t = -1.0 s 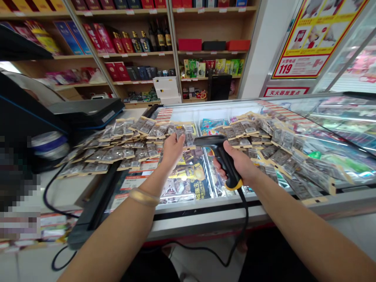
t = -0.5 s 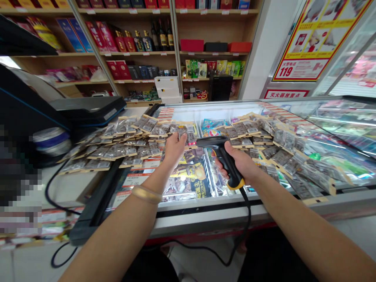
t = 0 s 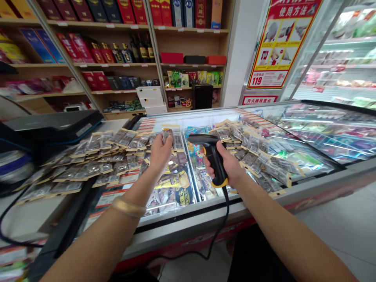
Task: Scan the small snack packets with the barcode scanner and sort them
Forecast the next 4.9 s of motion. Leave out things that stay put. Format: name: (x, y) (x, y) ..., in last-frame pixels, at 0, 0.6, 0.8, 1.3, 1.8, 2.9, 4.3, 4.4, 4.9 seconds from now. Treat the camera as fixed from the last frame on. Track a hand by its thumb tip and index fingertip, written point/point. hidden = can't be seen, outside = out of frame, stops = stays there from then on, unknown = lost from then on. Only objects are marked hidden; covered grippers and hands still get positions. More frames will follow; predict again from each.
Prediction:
black and yellow barcode scanner: (213, 154) (275, 139) (271, 142) (272, 139) (188, 149) (189, 163) (223, 141) (241, 135) (271, 141)
small snack packet with tan edges: hidden (229, 129) (228, 132) (223, 135) hidden hidden hidden hidden hidden
small snack packet with tan edges: hidden hidden hidden hidden (159, 146) (157, 149) (182, 129) (198, 125) (226, 130)
right hand: (215, 137)/(202, 151) (284, 125)/(264, 136) (279, 129)/(261, 139) (281, 124)/(260, 136) (191, 133)/(178, 147) (184, 147)/(176, 164) (226, 124)/(210, 137) (246, 118)/(230, 132) (279, 126)/(261, 137)

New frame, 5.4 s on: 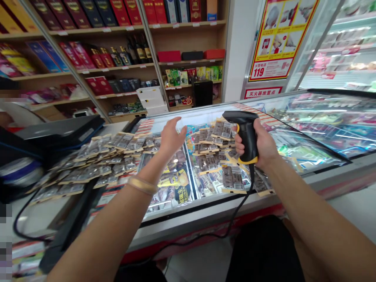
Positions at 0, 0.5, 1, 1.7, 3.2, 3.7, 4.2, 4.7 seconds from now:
black and yellow barcode scanner: (246, 132) (176, 152) (183, 154) (182, 154) (177, 158) (240, 132) (260, 136) (256, 131)
small snack packet with tan edges: hidden (142, 145) (134, 142) (152, 148) (148, 148) (195, 121) (226, 127) (224, 126)
left hand: (184, 127)/(181, 118) (145, 153)/(143, 142) (132, 142)/(136, 142) (149, 150)/(148, 145) (151, 147)/(148, 146) (195, 119)/(190, 116) (227, 129)/(226, 122) (226, 129)/(223, 119)
right hand: (253, 114)/(235, 130) (176, 135)/(165, 152) (184, 141)/(170, 151) (182, 138)/(171, 152) (174, 141)/(166, 159) (247, 114)/(228, 131) (270, 121)/(251, 132) (266, 115)/(248, 127)

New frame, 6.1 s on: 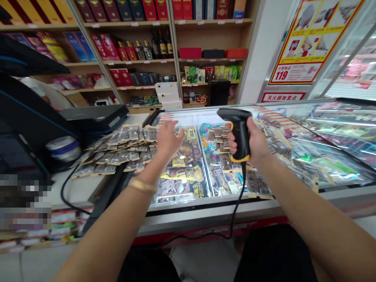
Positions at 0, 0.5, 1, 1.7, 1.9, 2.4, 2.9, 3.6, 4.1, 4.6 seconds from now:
black and yellow barcode scanner: (239, 131) (204, 150) (207, 149) (207, 153) (208, 153) (206, 150) (274, 134) (291, 136) (216, 136) (210, 149)
small snack packet with tan edges: hidden (149, 134) (160, 136) (175, 141) (176, 141) (175, 138) (224, 122) (240, 128) hidden hidden
left hand: (182, 130)/(179, 123) (156, 137)/(154, 130) unknown
right hand: (249, 112)/(229, 127) (206, 133)/(194, 146) (208, 132)/(195, 145) (205, 137)/(197, 151) (206, 137)/(197, 151) (204, 134)/(196, 149) (285, 114)/(261, 129) (305, 118)/(278, 131) (221, 116)/(205, 132) (209, 133)/(198, 146)

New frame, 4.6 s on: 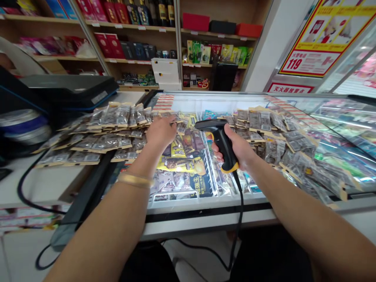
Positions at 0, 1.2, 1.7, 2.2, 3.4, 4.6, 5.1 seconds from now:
black and yellow barcode scanner: (222, 140) (222, 142) (221, 144) (222, 142) (326, 141) (219, 140) (219, 141)
small snack packet with tan edges: (176, 124) (182, 117) (185, 122) (185, 121) (261, 116) hidden hidden
left hand: (174, 125)/(173, 118) (186, 127)/(183, 126) (187, 131)/(183, 128) (189, 128)/(184, 126) (263, 123)/(258, 109) (183, 130)/(183, 133) (184, 133)/(187, 133)
right hand: (223, 120)/(207, 136) (222, 121)/(207, 137) (219, 123)/(210, 142) (222, 121)/(210, 139) (346, 125)/(315, 134) (221, 120)/(208, 136) (221, 120)/(206, 135)

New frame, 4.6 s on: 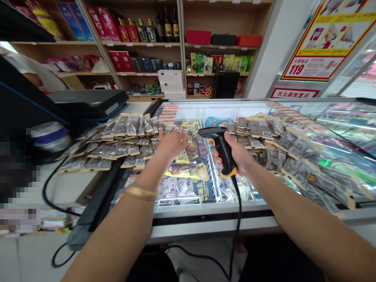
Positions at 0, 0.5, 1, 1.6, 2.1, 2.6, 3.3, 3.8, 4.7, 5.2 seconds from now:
black and yellow barcode scanner: (221, 146) (221, 147) (220, 150) (220, 148) (230, 140) (346, 136) (328, 138) (216, 137) (208, 154) (208, 155)
small snack packet with tan edges: (183, 135) (185, 135) (185, 132) (186, 129) (192, 129) (265, 114) (253, 127) hidden hidden hidden
small snack packet with tan edges: hidden hidden hidden hidden hidden hidden hidden (141, 120) (159, 130) (169, 133)
right hand: (222, 128)/(210, 142) (222, 128)/(208, 141) (220, 130)/(206, 144) (220, 129)/(209, 145) (238, 118)/(219, 134) (371, 117)/(328, 129) (349, 119)/(313, 132) (223, 116)/(204, 132) (207, 134)/(195, 151) (206, 135)/(197, 154)

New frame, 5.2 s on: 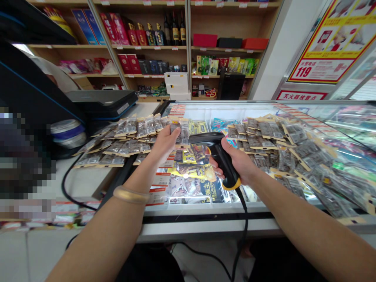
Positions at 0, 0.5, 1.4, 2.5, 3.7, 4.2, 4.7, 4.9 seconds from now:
black and yellow barcode scanner: (220, 154) (221, 150) (371, 146) (218, 150) (217, 151) (221, 149) (225, 147) (273, 137)
small snack packet with tan edges: (180, 132) (183, 132) (265, 121) hidden hidden hidden hidden hidden
small snack packet with tan edges: hidden hidden hidden (124, 126) (178, 128) (183, 128) (188, 128) (213, 119)
left hand: (183, 129)/(184, 129) (185, 129)/(186, 127) (262, 116)/(261, 119) (143, 124)/(130, 119) (176, 127)/(176, 130) unknown
right hand: (218, 134)/(209, 153) (223, 131)/(209, 147) outside/(354, 138) (220, 130)/(204, 144) (218, 132)/(204, 148) unknown

